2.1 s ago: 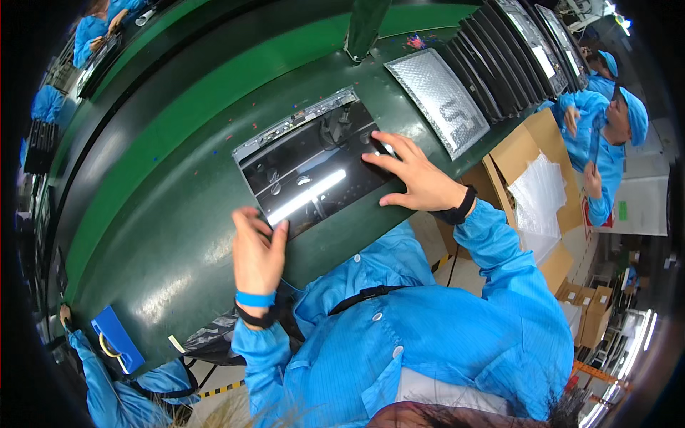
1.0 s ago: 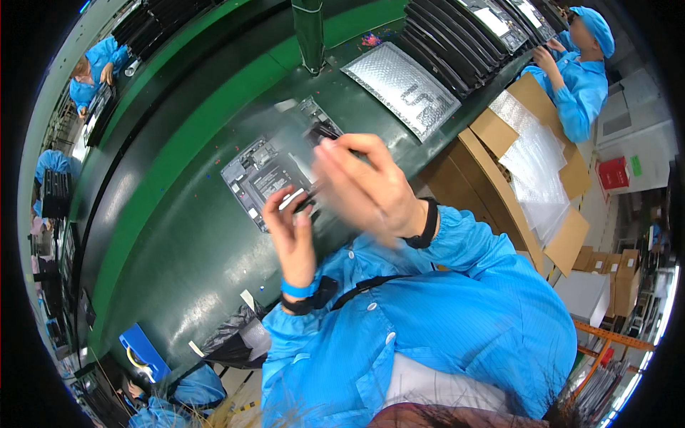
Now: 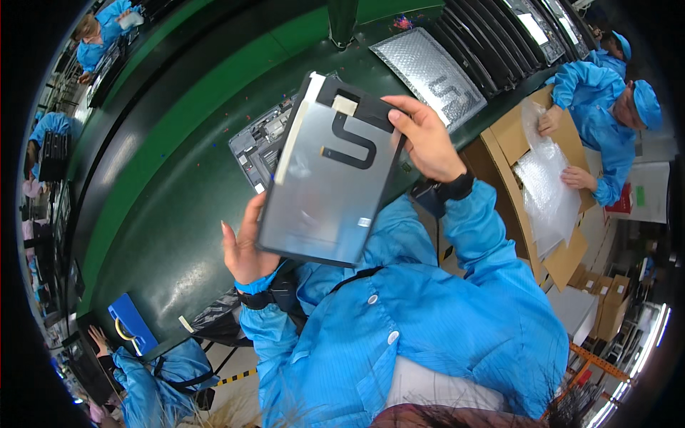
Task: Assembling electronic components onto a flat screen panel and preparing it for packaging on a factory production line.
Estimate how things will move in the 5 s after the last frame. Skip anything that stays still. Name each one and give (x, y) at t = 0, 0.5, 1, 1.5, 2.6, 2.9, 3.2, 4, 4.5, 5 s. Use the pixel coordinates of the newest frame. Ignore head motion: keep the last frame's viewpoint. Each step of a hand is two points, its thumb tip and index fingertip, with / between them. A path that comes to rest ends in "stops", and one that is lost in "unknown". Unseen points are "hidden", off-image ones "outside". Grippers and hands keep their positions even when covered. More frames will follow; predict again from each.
flat screen panel with black glass front, silver back and flex cable: (330, 173) (311, 171) (324, 162) (325, 165) (322, 168) (335, 178) (352, 155) (350, 169) (348, 172) (347, 175)
thin clear peel-off film with blue tab: hidden hidden (291, 208) (285, 202) (266, 201) (219, 244) hidden hidden hidden hidden
left hand: (229, 221)/(254, 187) (287, 207)/(278, 180) (292, 214)/(298, 195) (281, 209)/(296, 206) (269, 202)/(284, 216) (217, 247)/(228, 248) (207, 349)/(211, 350) (227, 313)/(230, 309) (233, 311)/(235, 312) (224, 317)/(224, 312)
right hand: (390, 113)/(376, 102) (367, 174)/(352, 153) (392, 180)/(378, 158) (391, 182)/(380, 165) (388, 196)/(380, 177) (395, 196)/(386, 179) (409, 178)/(400, 161) (403, 184)/(394, 170) (401, 185)/(392, 172) (399, 188)/(391, 175)

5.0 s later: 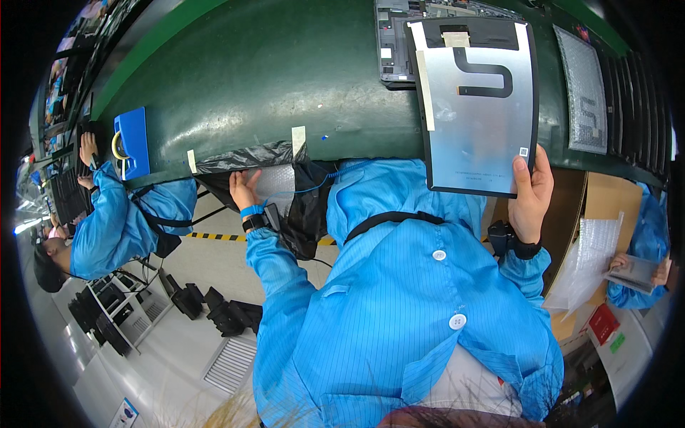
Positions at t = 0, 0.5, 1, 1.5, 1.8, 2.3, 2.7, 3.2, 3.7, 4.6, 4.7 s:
flat screen panel with black glass front, silver back and flex cable: (476, 107) (485, 103) (453, 168) (485, 74) (505, 43) (522, 17) (519, 21) (509, 12) (516, 21) (508, 33) (506, 33)
left hand: (235, 172)/(237, 167) (251, 181)/(247, 192) (306, 101)/(361, 122) (396, 120)/(405, 68) (415, 118)/(410, 54) (431, 100)/(423, 29) (429, 105)/(420, 35) (405, 93)/(396, 28) (418, 105)/(409, 35) (423, 116)/(420, 51) (423, 116)/(421, 53)
right hand: (518, 157)/(514, 139) (527, 157)/(526, 136) (527, 209)/(525, 211) (562, 149)/(540, 110) (533, 148)/(532, 104) (550, 129)/(553, 86) (548, 136)/(551, 84) (534, 123)/(538, 81) (543, 135)/(545, 90) (541, 140)/(538, 94) (539, 139)/(538, 94)

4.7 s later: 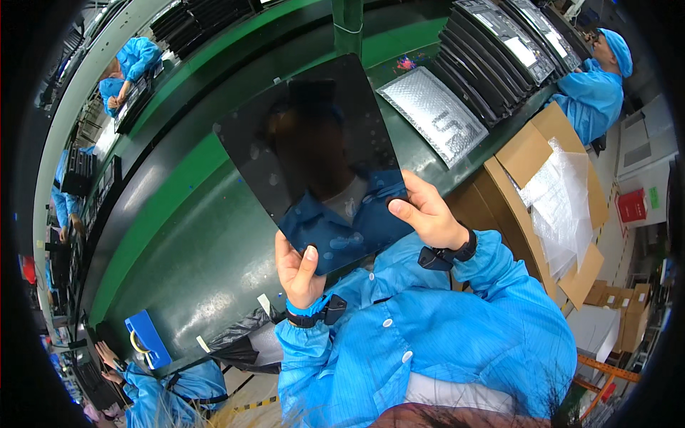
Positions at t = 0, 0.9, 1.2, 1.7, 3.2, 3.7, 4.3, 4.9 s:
flat screen panel with black glass front, silver back and flex cable: (318, 166) (327, 156) (335, 221) (348, 270) (337, 203) (337, 211) stops
left hand: (313, 251)/(291, 212) (297, 244)/(291, 210) (234, 269)/(277, 232) (244, 246)/(307, 229) (311, 240)/(276, 224) (263, 193)/(256, 171) (274, 186)/(268, 171) (272, 186)/(269, 175)
right hand: (389, 205)/(371, 175) (401, 204)/(389, 182) (389, 221)/(381, 219) (405, 255)/(401, 261) (383, 184)/(388, 158) (348, 161)/(341, 148) (311, 168)/(304, 158) (328, 195)/(318, 181)

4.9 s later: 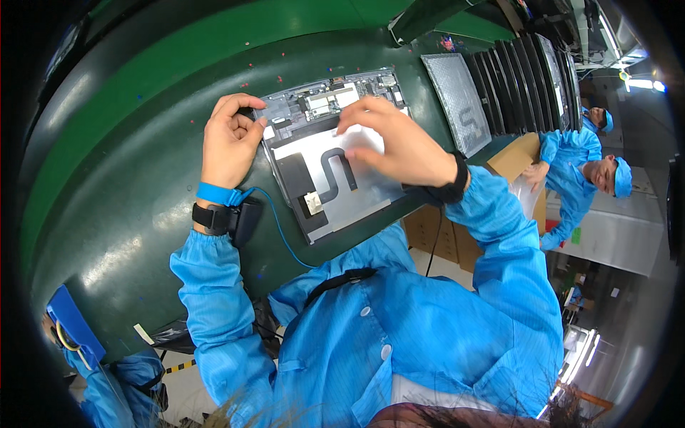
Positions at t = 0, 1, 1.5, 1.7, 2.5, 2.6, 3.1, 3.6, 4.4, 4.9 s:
right hand: (352, 158)/(344, 137) (340, 151)/(332, 146) (328, 143)/(326, 122) (328, 143)/(324, 127) (328, 148)/(324, 133) (328, 145)/(325, 129) (327, 137)/(328, 119) (330, 135)/(324, 116) (332, 141)/(331, 121) (334, 152)/(328, 122)

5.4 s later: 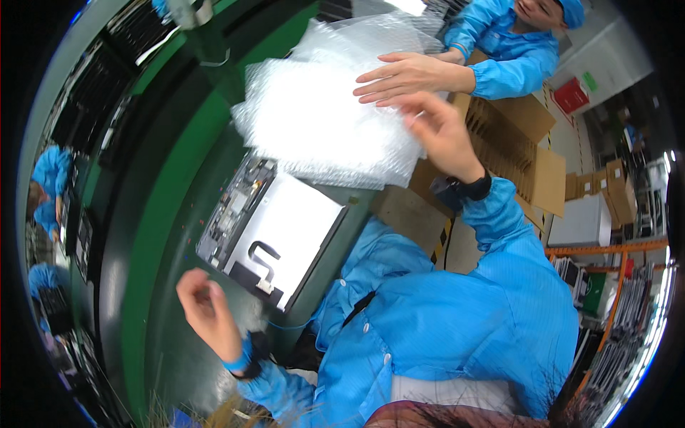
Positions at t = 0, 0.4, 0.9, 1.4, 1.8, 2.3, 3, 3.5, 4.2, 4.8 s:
stack of bubble wrap bags: (332, 112) (347, 123) (337, 111) (254, 165) (249, 270) (273, 263) (310, 306) (378, 359) (358, 418) (295, 358)
single bubble wrap bag: hidden hidden hidden hidden hidden hidden (185, 261) (212, 271) stops
left hand: (214, 284)/(201, 273) (377, 197)/(341, 162) (360, 165)/(318, 148) (295, 213)/(299, 193) (300, 319)/(300, 297) (283, 305)/(288, 292) (291, 331)/(283, 323) (312, 368)/(304, 365) (327, 400)/(324, 400) (297, 389)/(297, 392)
right hand: (403, 121)/(393, 105) (429, 94)/(433, 80) (390, 97)/(398, 63) (378, 241)/(341, 195) (365, 334)/(311, 316) (354, 311)/(324, 304) (270, 220)/(241, 198) (395, 373)/(338, 386) (378, 427)/outside (307, 348)/(304, 334)

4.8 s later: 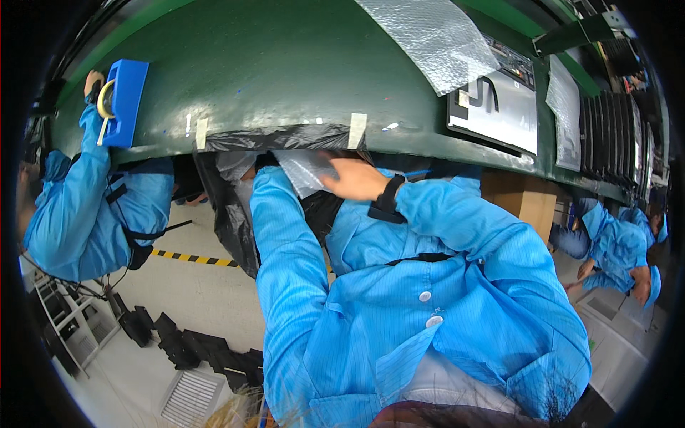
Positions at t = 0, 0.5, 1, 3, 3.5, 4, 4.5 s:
stack of bubble wrap bags: (294, 171) (280, 172) (282, 183) (307, 179) (307, 179) (318, 168) (329, 166)
single bubble wrap bag: (433, 41) (433, 41) (433, 41) (206, 232) hidden hidden hidden
single bubble wrap bag: (563, 94) (563, 94) (563, 94) (217, 217) hidden hidden hidden
left hand: (241, 194)/(232, 197) (251, 176)/(251, 172) (290, 151)/(280, 140) (213, 243)/(222, 230) (295, 147)/(290, 145) (290, 168)/(293, 164) (269, 152)/(246, 144)
right hand: (326, 177)/(334, 168) (340, 182)/(341, 181) (352, 241)/(352, 238) (442, 222)/(430, 219) (435, 219)/(424, 217) (452, 211)/(443, 207) (442, 213)/(434, 210)

